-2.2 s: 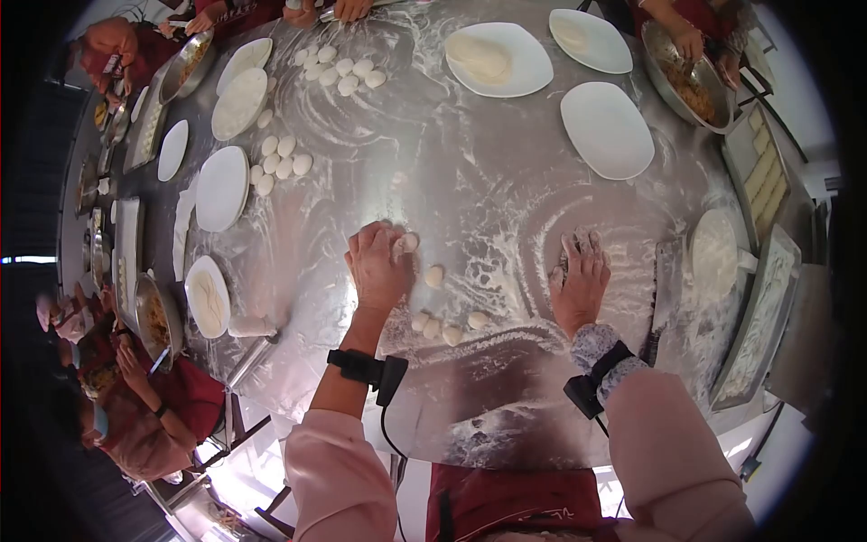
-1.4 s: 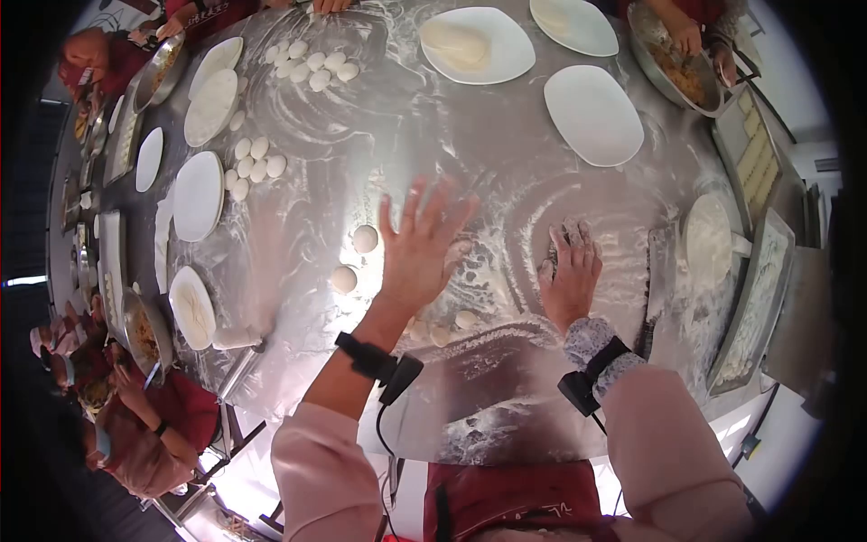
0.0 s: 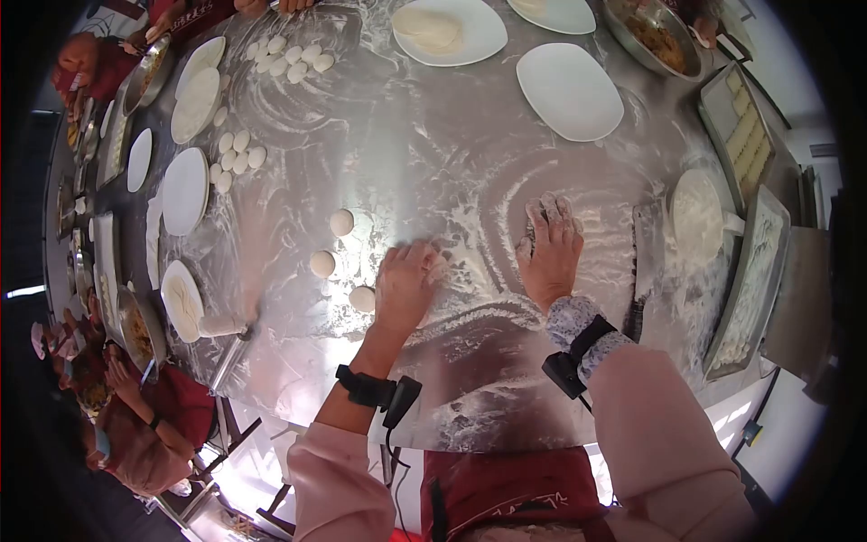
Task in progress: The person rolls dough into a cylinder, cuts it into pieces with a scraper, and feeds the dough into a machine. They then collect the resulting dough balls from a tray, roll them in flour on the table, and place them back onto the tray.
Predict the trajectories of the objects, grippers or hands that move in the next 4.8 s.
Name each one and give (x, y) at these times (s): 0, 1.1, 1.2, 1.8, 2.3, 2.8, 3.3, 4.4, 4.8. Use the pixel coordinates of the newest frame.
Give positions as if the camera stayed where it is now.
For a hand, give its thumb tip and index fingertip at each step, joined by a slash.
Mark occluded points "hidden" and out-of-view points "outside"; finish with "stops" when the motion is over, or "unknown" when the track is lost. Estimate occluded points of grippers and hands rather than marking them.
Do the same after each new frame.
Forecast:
round white dough piece: (436, 267) (456, 269) stops
round white dough piece: (397, 311) (397, 311) (397, 311) (398, 286) (399, 265) (376, 263) (354, 261) stops
round white dough piece: (383, 305) (383, 305) (383, 305) (411, 303) (364, 163) (364, 163) (364, 163) (412, 200) (413, 223)
left hand: (438, 275)/(430, 259) (349, 209)/(354, 194) (364, 257)/(361, 236) (409, 312)/(412, 290) (401, 268)/(387, 243) (431, 229)/(423, 190) (427, 327)/(414, 303) (416, 216)/(411, 192) (419, 234)/(408, 195)

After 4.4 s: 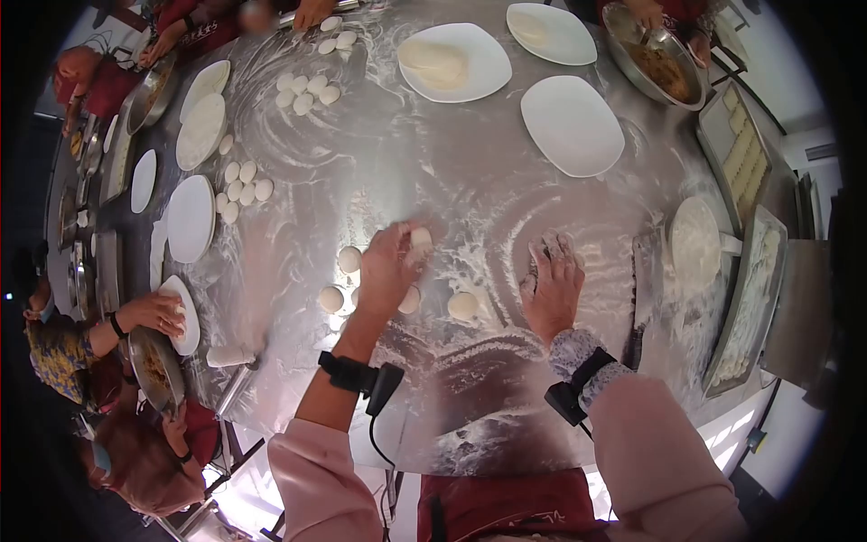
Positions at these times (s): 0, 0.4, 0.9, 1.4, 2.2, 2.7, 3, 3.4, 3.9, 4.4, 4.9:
round white dough piece: (463, 305) (463, 305) (463, 305) (450, 335) hidden hidden hidden hidden hidden hidden hidden
round white dough piece: (420, 240) (421, 262) (422, 261) (422, 261) (422, 261) hidden hidden hidden hidden hidden hidden
left hand: (424, 256)/(419, 232) (427, 273)/(416, 236) (469, 258)/(460, 229) (457, 349)/(454, 322) (463, 352)/(476, 331) (530, 308)/(529, 265) (683, 292)/(694, 266) (699, 273)/(705, 260) (773, 290)/(776, 265) (728, 341)/(729, 321) (705, 384)/(707, 370)
right hand: (533, 276)/(537, 244) (533, 276)/(537, 241) (535, 279)/(537, 245) (532, 278)/(536, 244) (529, 279)/(537, 243) (538, 284)/(548, 251) (640, 358)/(643, 339) (740, 368)/(739, 360) (773, 320)/(776, 309) (749, 307)/(755, 292) (727, 340)/(736, 318)

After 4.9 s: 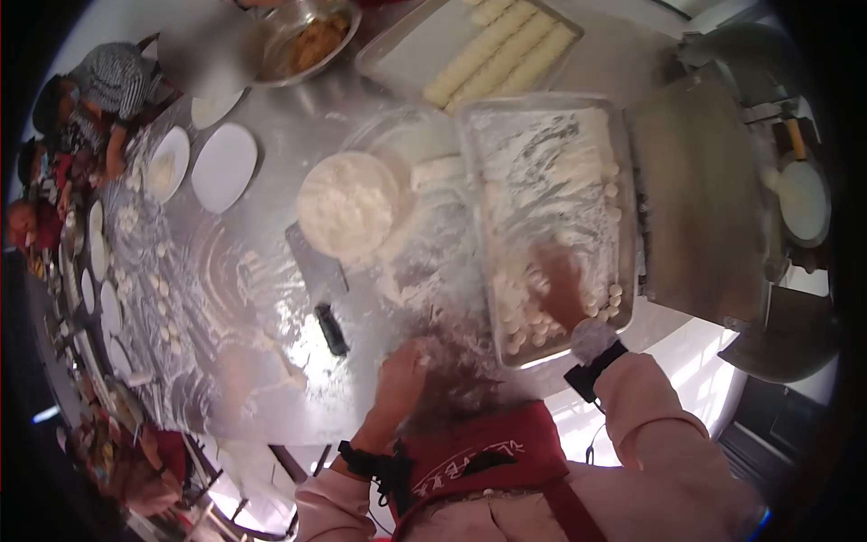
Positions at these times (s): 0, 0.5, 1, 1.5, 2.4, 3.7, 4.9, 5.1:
bunch of small dough balls: (542, 318) (539, 332) (573, 314) (558, 303) (554, 331) (556, 306) (233, 330) (237, 332)
left hand: (423, 359)/(425, 341) (414, 373)/(399, 348) (475, 379)/(473, 361) (509, 345)/(499, 335) (524, 364)/(512, 337) (539, 292)/(528, 282) (213, 350)/(212, 335) (215, 356)/(197, 338)
right hand: (532, 284)/(537, 250) (509, 283)/(507, 251) (501, 354)/(505, 318) (543, 245)/(546, 209) (594, 311)/(608, 283) (573, 299)/(579, 276) (242, 313)/(234, 286) (259, 285)/(246, 262)

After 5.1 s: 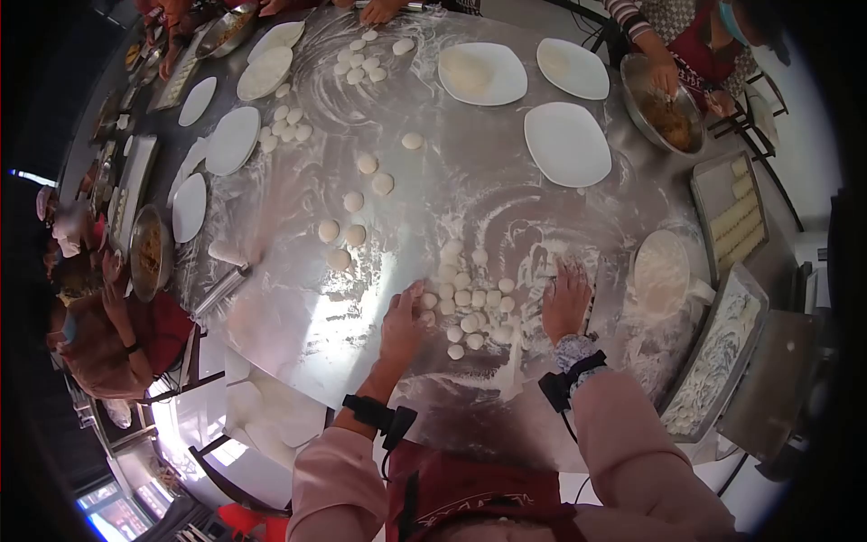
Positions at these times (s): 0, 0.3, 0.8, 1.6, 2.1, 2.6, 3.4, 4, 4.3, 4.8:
left hand: (427, 315)/(417, 281) (414, 301)/(405, 278) (403, 276)/(396, 257) (399, 222)/(388, 199) (429, 249)/(420, 222) (462, 232)/(454, 200) (470, 216)/(477, 183) (434, 279)/(446, 257) (419, 251)/(421, 217) (457, 258)/(461, 237)

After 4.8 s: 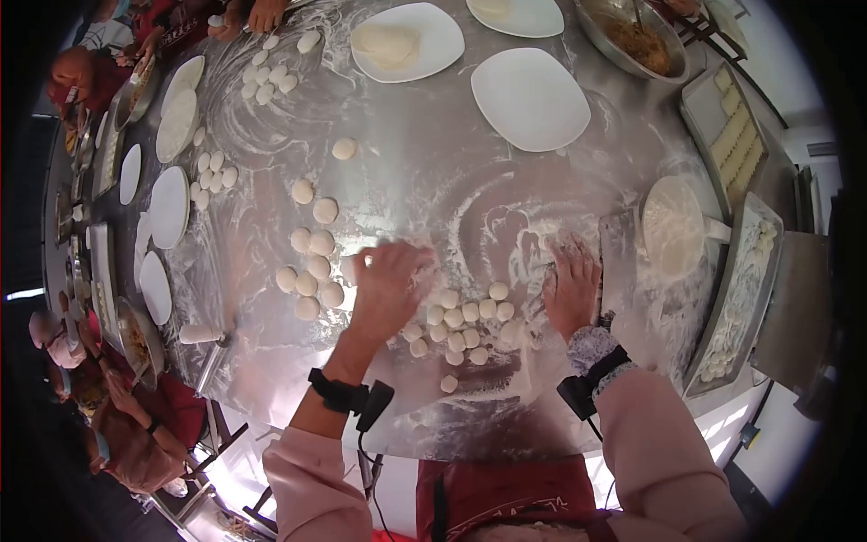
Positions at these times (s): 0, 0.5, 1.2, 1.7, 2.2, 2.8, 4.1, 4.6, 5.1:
left hand: (430, 282)/(427, 256) (425, 260)/(418, 217) (448, 301)/(449, 266) (696, 275)/(706, 248) (783, 258)/(789, 255) (739, 370)/(745, 362) (691, 452)/(693, 443) (572, 520)/(570, 512) (489, 536)/(483, 528)
right hand: (552, 276)/(553, 241) (554, 274)/(555, 240) (557, 280)/(560, 245) (681, 387)/(684, 370) (721, 423)/(722, 416) (726, 432)/(729, 427) (808, 372)/(806, 359) (713, 423)/(711, 417) (648, 444)/(646, 441)

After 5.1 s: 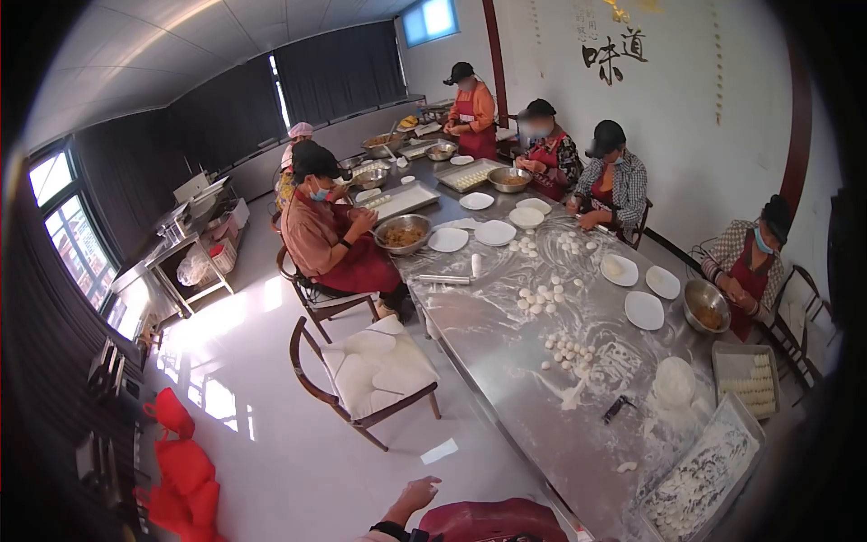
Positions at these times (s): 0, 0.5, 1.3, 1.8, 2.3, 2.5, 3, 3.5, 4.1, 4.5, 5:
left hand: (434, 487)/(438, 479) (444, 425)/(447, 412) (483, 371)/(488, 364) unknown
right hand: (595, 530)/(594, 528) (576, 463)/(578, 458) (591, 431)/(589, 430) unknown

